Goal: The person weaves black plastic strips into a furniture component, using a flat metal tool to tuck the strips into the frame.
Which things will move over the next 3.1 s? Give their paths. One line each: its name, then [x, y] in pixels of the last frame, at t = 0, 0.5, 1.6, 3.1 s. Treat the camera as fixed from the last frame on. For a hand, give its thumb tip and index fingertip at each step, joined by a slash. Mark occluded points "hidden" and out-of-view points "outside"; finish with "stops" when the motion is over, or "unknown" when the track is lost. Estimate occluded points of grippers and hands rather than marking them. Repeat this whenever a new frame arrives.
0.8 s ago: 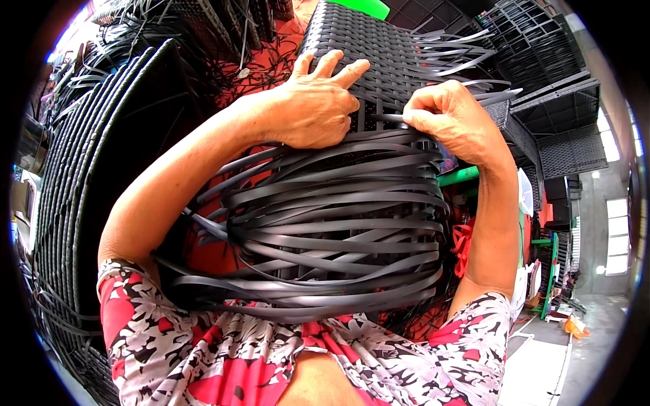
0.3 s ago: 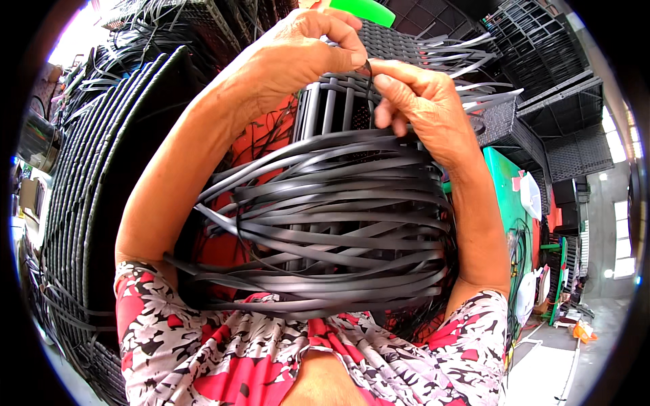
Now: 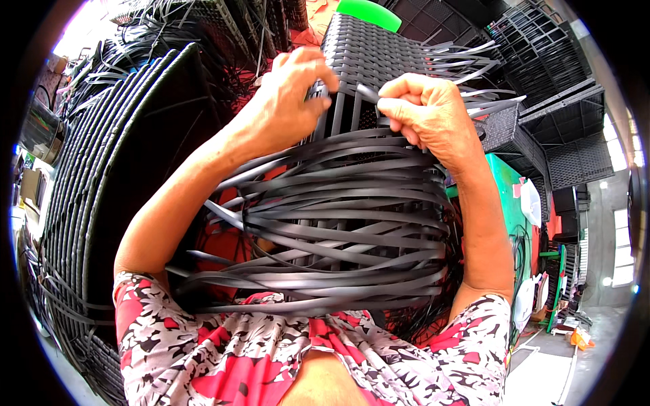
black woven furniture frame with loose strip ends: [364, 152] [358, 156] [324, 156] [335, 178]
single black plastic weaving strip: [372, 96] [349, 115] [355, 80] [297, 104]
left hand: [323, 98]/[334, 80] [326, 127]/[338, 103] [301, 104]/[309, 101] [268, 94]/[268, 96]
right hand: [381, 104]/[376, 107] [357, 116]/[355, 121] [356, 77]/[350, 79] [310, 108]/[305, 106]

